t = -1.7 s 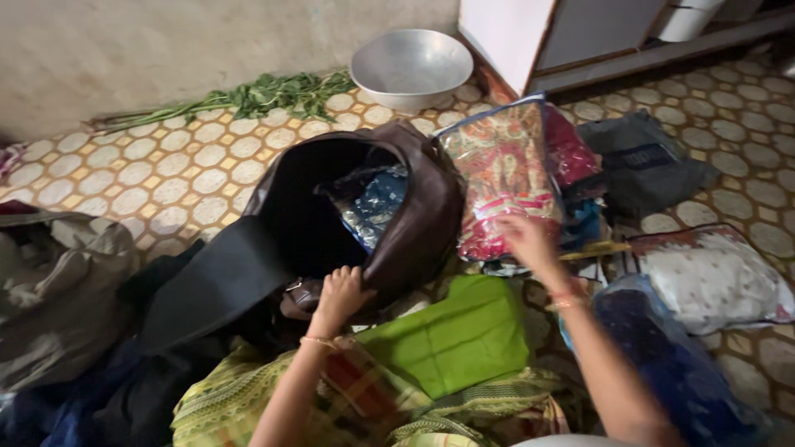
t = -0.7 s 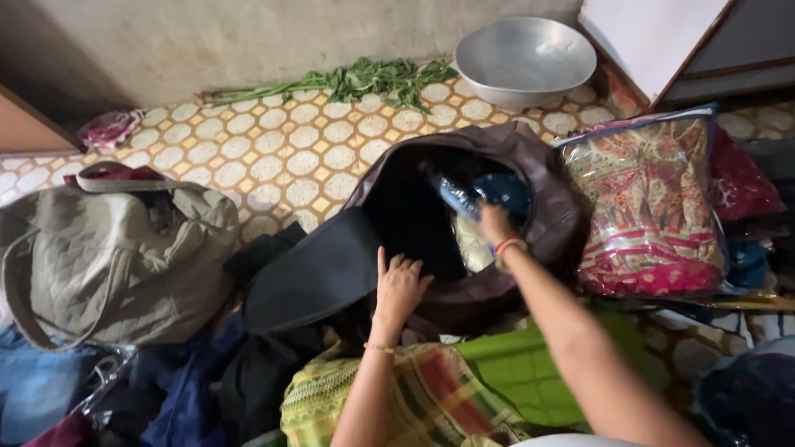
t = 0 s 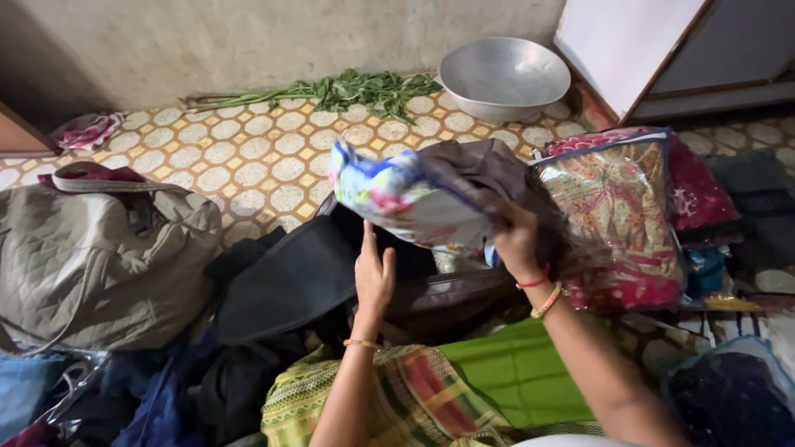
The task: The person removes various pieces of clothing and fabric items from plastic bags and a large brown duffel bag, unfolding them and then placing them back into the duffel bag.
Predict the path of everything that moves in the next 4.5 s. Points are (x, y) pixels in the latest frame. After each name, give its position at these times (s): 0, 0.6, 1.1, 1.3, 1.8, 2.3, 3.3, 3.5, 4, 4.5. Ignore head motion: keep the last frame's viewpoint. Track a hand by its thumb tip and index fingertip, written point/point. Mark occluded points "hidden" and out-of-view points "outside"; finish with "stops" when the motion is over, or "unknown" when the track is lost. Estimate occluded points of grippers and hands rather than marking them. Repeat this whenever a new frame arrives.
brown duffel bag: (441, 255) (447, 230) (455, 236) (453, 235) (434, 227) (419, 227) (415, 225) (414, 224) (421, 236) (405, 254)
dark blue saree in plastic cover: (416, 199) outside (777, 369) (768, 367) stops
clear zippered cover with white backing: (457, 258) (457, 258) (457, 258) (457, 258) (462, 230) (461, 238) (398, 258) (401, 259) (407, 261) (441, 217)
cream floral saree: (476, 230) (476, 230) (476, 230) (476, 230) (464, 229) (461, 236) (394, 256) (396, 260) (403, 263) (436, 225)
left hand: (394, 247)/(368, 221) (435, 269)/(427, 263) (441, 280)/(440, 267) (461, 289)/(466, 276) (459, 321)/(463, 303) (357, 246)/(341, 233) (325, 228)/(318, 234) (319, 226)/(315, 235) (345, 241)/(338, 247) (354, 254)/(346, 251)
right hand: (499, 209)/(489, 190) outside (713, 348)/(712, 348) (609, 258)/(605, 242) (429, 250)/(447, 226) (444, 239)/(446, 231) (407, 312)/(399, 292) (406, 289)/(411, 275) (439, 274)/(448, 271) (444, 174)/(452, 160)

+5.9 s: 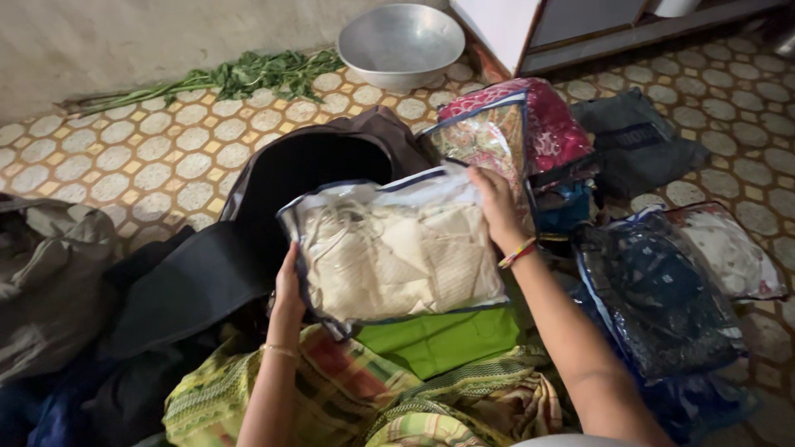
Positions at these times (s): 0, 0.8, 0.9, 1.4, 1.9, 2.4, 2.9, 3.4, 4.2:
clear zippered cover with white backing: (397, 252) (413, 249) (420, 250) (419, 247) (423, 252) (426, 239) (439, 241) stops
cream floral saree: (400, 263) (412, 258) (418, 258) (420, 253) (423, 258) (427, 248) (438, 250) (435, 247) (436, 254)
left hand: (296, 244)/(315, 240) (332, 201)/(336, 202) (334, 199)/(339, 205) (349, 194)/(336, 194) (361, 189)/(350, 198) (343, 273)/(333, 282) (359, 248)/(353, 238) (375, 235)/(364, 240) (369, 242)/(347, 219)
right hand: (474, 173)/(467, 177) (417, 190)/(418, 187) (382, 200)/(384, 195) (350, 177)/(356, 176) (362, 175)/(369, 174) (410, 147)/(416, 148) (411, 146)/(419, 150) (423, 145)/(419, 141) (378, 231)/(375, 230)

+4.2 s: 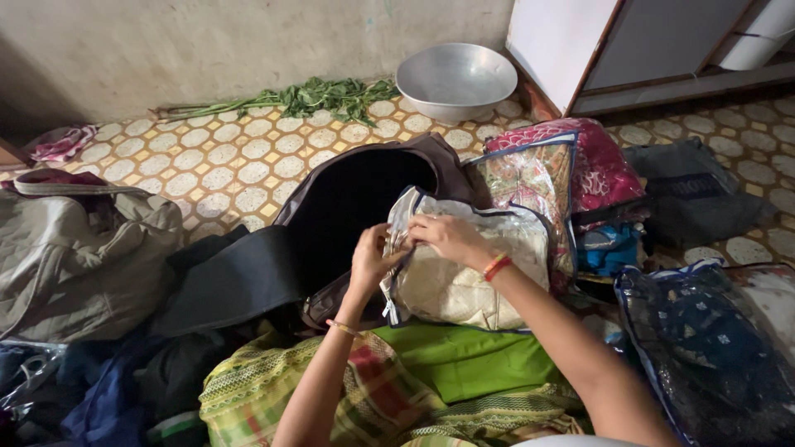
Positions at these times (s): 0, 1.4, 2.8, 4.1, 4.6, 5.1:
clear zippered cover with white backing: (470, 263) (499, 270) (476, 265) (534, 367) stops
cream floral saree: (470, 273) (468, 271) (257, 236) (500, 322) (499, 323) (490, 324)
cream blouse with tie strings: hidden hidden (226, 210) (459, 333) (444, 357) (478, 352)
left hand: (405, 253)/(387, 229) (410, 250)/(415, 245) (202, 224)/(207, 206) (409, 307)/(403, 293) (434, 375)/(450, 308) (459, 303)/(454, 293)
right hand: (417, 242)/(413, 240) (546, 228)/(546, 234) (540, 219)/(545, 226) (484, 317)/(495, 284) (496, 359)/(477, 349) (530, 312)/(503, 301)

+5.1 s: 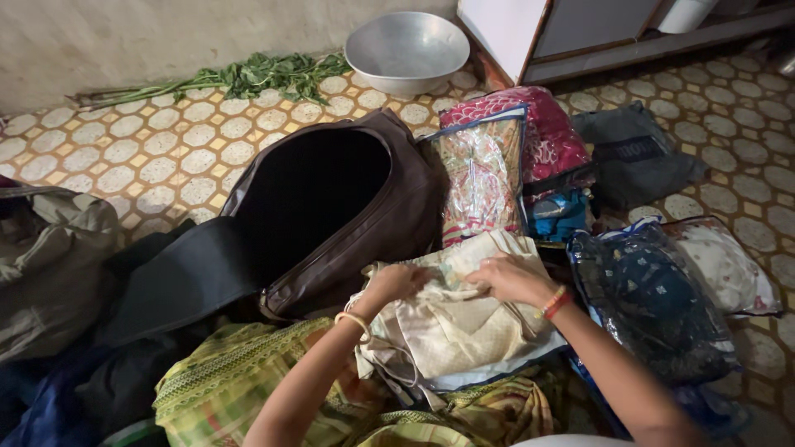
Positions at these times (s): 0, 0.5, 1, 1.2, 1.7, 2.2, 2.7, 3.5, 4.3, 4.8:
cream floral saree: (457, 304) (453, 315) (473, 323) (474, 336) (388, 229) (373, 262) (377, 265) (394, 260) (418, 292) (416, 293)
cream blouse with tie strings: (447, 333) (455, 361) hidden hidden hidden hidden hidden hidden (629, 236) (670, 161)
left hand: (426, 286)/(421, 276) (454, 339)/(461, 327) (441, 282)/(433, 250) (442, 285)/(439, 268) (296, 232)/(285, 224) (372, 245)/(333, 248) (312, 240)/(308, 238) (193, 249)/(208, 241) (281, 262)/(286, 254) (288, 252)/(292, 241)
right hand: (493, 288)/(467, 281) (494, 308)/(488, 314) (524, 385)/(509, 378) (549, 366)/(527, 361) (498, 199)/(482, 205) (435, 216)/(424, 218) (458, 228)/(463, 219) (559, 223)/(555, 225) (676, 216)/(662, 218) (784, 54)/(768, 49)

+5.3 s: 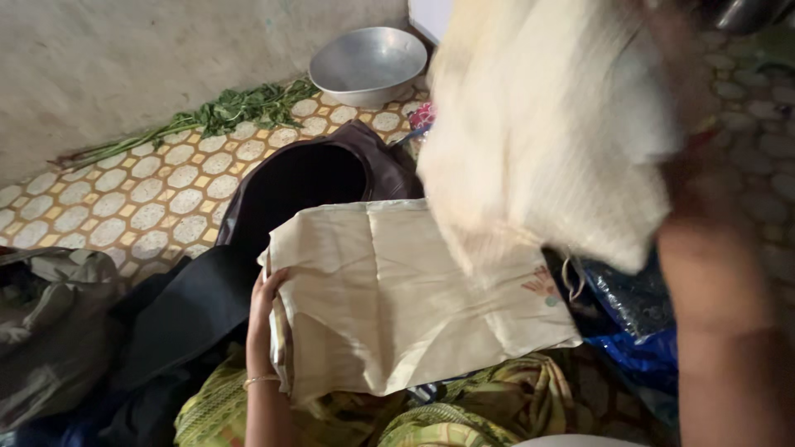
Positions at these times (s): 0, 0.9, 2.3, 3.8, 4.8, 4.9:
cream blouse with tie strings: (547, 137) (461, 273) (466, 279) (461, 288) stops
left hand: (282, 270)/(287, 264) (285, 271)/(286, 260) (288, 272)/(287, 260) (294, 273)/(294, 260) stops
right hand: (511, 25)/outside (496, 345)/(475, 284) (470, 316)/(449, 281) (523, 287)/(511, 256) (460, 258)/(453, 224) (480, 238)/(476, 220)

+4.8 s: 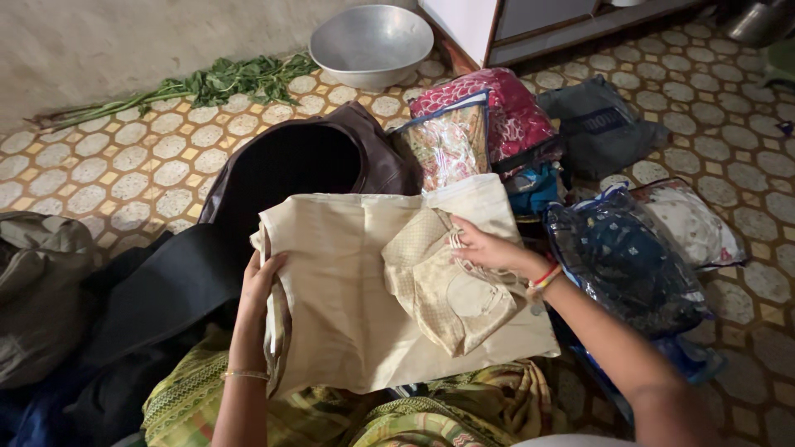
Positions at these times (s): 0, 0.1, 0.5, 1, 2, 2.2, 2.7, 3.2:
cream floral saree: (391, 288) (389, 289) (391, 290) (390, 289) (452, 263) (467, 281) stops
left hand: (282, 255)/(282, 243) (281, 256)/(281, 244) (288, 254)/(288, 245) (285, 254)/(286, 244) (477, 221)/(456, 181) (521, 297)/(514, 269) (407, 256)/(378, 241) (412, 267)/(404, 253)
right hand: (450, 252)/(445, 215) (472, 231)/(469, 213) (432, 227)/(427, 179) (456, 238)/(474, 222) (511, 226)/(497, 223) (515, 250)/(509, 246) (503, 250)/(510, 234) (508, 266)/(507, 259)

